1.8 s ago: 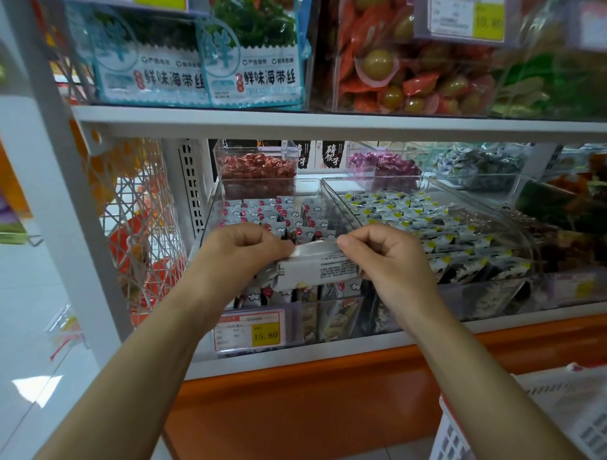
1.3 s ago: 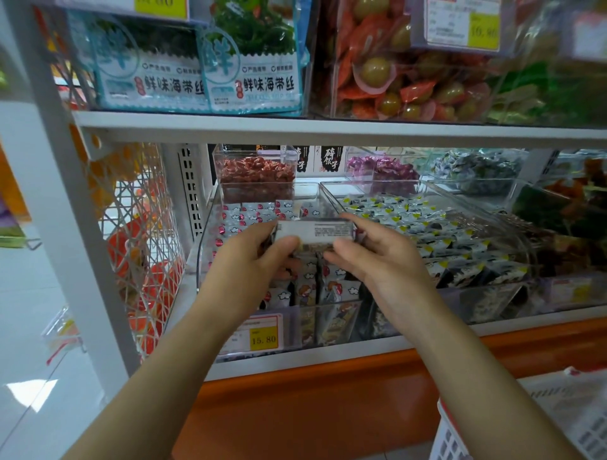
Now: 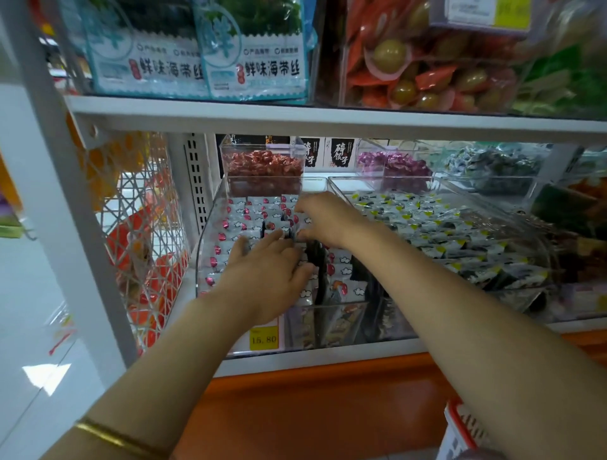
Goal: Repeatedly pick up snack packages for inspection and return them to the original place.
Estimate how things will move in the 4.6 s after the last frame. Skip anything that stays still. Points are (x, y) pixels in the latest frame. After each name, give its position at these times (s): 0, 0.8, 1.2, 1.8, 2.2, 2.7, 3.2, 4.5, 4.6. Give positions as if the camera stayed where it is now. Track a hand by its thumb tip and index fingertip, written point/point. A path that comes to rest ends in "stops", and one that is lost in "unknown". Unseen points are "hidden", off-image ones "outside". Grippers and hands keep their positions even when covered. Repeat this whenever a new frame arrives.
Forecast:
small silver cartoon snack packet: hidden (301, 218) (298, 221) (333, 227) (323, 233) (325, 229) (331, 236) (326, 231) (336, 231)
left hand: (311, 258)/(307, 244) (290, 258)/(281, 235) (288, 255)/(278, 232) (279, 226)/(286, 221) (278, 221)/(281, 233) (275, 227)/(279, 228) (299, 237)/(289, 236) (302, 238)/(310, 234) (298, 221)/(311, 222)
right hand: (296, 230)/(295, 212) (310, 203)/(294, 208) (300, 209)/(297, 212) (379, 210)/(377, 213) (366, 225)/(360, 229) (374, 226)/(372, 227) (362, 228)/(362, 220) (345, 243)/(345, 211) (354, 233)/(353, 209)

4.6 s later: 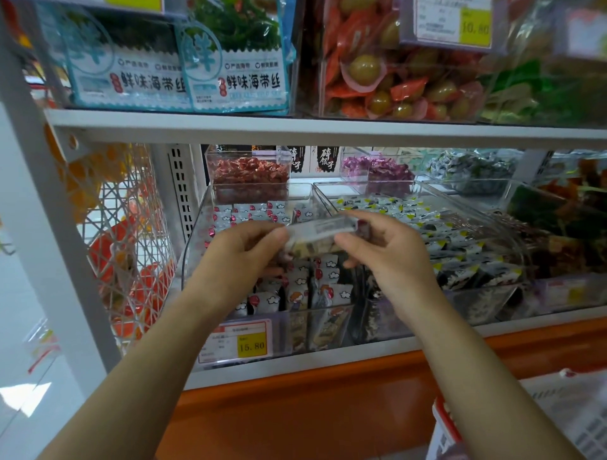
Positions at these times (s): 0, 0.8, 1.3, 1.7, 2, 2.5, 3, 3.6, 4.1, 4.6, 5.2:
small silver cartoon snack packet: (321, 236) (340, 218) (284, 219) (273, 237) hidden hidden hidden hidden hidden hidden hidden
small silver cartoon snack packet: hidden hidden hidden hidden hidden (275, 215) (293, 196) (307, 235) (296, 231) (309, 231) (324, 254)
left hand: (283, 228)/(295, 228) (301, 255)/(291, 246) (296, 265)/(284, 245) (280, 265)/(277, 244) (282, 258)/(283, 238) (273, 252)/(270, 241) (250, 229)/(249, 209) (264, 227)/(273, 238) (247, 225)/(255, 230) (260, 244)/(277, 218) (298, 239)/(296, 234)
right hand: (338, 238)/(336, 215) (349, 206)/(362, 200) (280, 219)/(279, 205) (273, 232)/(276, 232) (273, 242)/(267, 242) (278, 214)/(273, 215) (311, 172)/(312, 177) (353, 224)/(347, 231) (346, 230)/(339, 220) (342, 233)/(342, 209) (344, 226)/(350, 245)

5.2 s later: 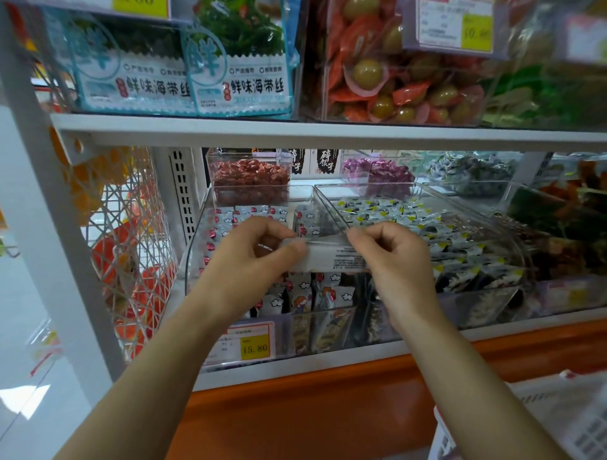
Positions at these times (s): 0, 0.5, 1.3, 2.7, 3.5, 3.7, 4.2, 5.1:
small silver cartoon snack packet: (327, 256) (323, 251) (351, 209) (277, 225) hidden hidden hidden hidden
small silver cartoon snack packet: hidden hidden hidden hidden (281, 204) (296, 194) (308, 243) (305, 231)
left hand: (302, 241)/(299, 236) (312, 247)/(304, 232) (298, 236)/(285, 235) (293, 247)/(286, 238) (268, 237)/(261, 229) (259, 221)/(250, 200) (269, 237)/(268, 245) (255, 233)/(260, 229)
right hand: (347, 228)/(352, 248) (347, 227)/(342, 241) (369, 204)/(374, 206) (281, 219)/(272, 222) (293, 175)/(293, 176) (326, 176)/(324, 179) (350, 234)/(344, 238) (356, 237)/(353, 230)

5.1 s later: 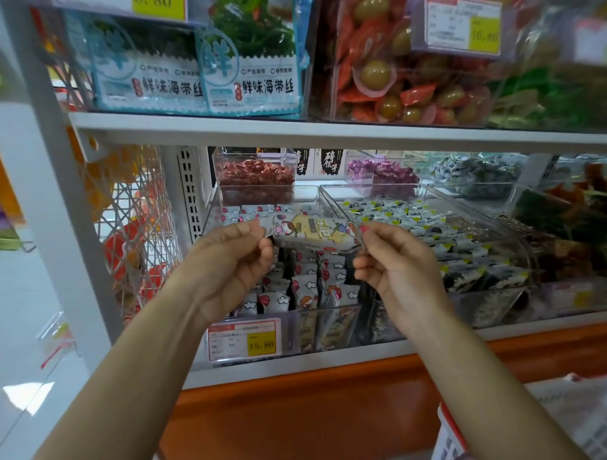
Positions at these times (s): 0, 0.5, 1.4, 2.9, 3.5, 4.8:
small silver cartoon snack packet: (312, 230) (321, 244) (327, 259) (313, 191) (288, 204) hidden
left hand: (262, 231)/(268, 227) (287, 233)/(296, 244) (303, 243)/(307, 248) (295, 226)/(280, 226) (288, 226)/(282, 222) (282, 234)/(277, 221)
right hand: (362, 235)/(360, 229) (359, 229)/(357, 233) (350, 234)/(344, 252) (312, 180)/(321, 172) (283, 196)/(288, 185) (290, 204)/(290, 200)

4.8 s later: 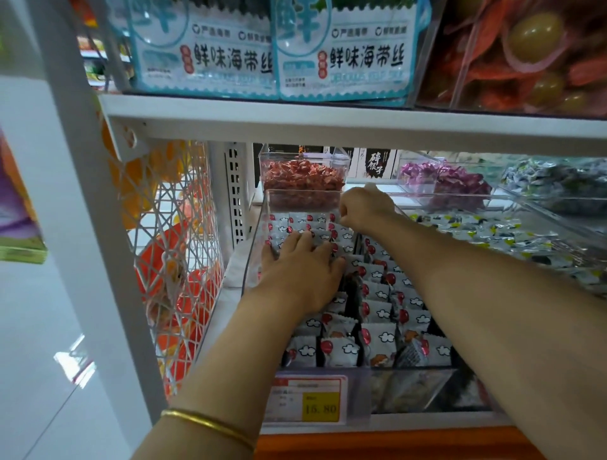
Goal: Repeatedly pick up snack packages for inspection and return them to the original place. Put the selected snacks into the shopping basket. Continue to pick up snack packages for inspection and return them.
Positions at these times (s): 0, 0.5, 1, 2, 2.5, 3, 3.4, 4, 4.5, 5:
small silver cartoon snack packet: hidden (390, 229) (556, 435) hidden hidden outside outside outside hidden hidden
left hand: (341, 254)/(333, 235) (344, 249)/(326, 211) (400, 326)/(394, 295) (548, 418)/(526, 361) unknown
right hand: (345, 214)/(345, 209) (398, 193)/(401, 200) (453, 279)/(461, 279) (565, 329)/(573, 319) unknown

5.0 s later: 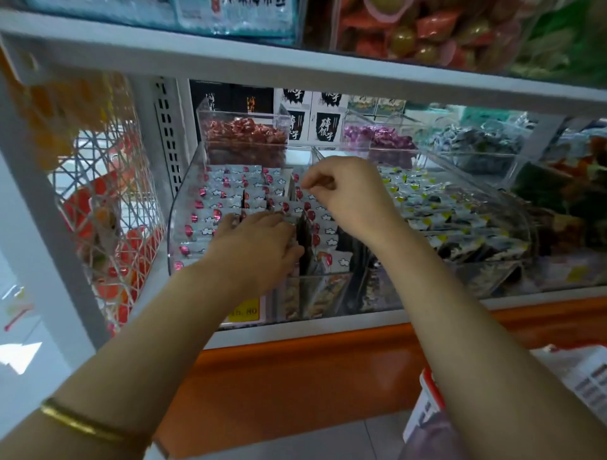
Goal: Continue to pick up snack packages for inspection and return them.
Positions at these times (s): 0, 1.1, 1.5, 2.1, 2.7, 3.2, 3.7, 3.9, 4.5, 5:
small silver cartoon snack packet: (328, 284) (328, 284) (328, 284) (328, 284) (328, 281) (352, 221) (332, 202) (327, 194) (333, 197) (317, 189)
left hand: (302, 242)/(294, 226) (289, 243)/(283, 244) (278, 233)/(273, 241) (287, 237)/(283, 237) (297, 231)/(304, 226) (332, 225)/(338, 224) (289, 194)/(303, 205) (276, 184)/(287, 205) (283, 185)/(288, 198) (256, 201)/(258, 203)
right hand: (316, 183)/(301, 179) (292, 217)/(292, 217) (280, 211)/(281, 209) (288, 200)/(287, 196) (328, 249)/(329, 247) (386, 176)/(388, 185) (380, 186)/(372, 192) (378, 192)/(372, 195) (376, 201)/(371, 187) (378, 200)/(373, 164)

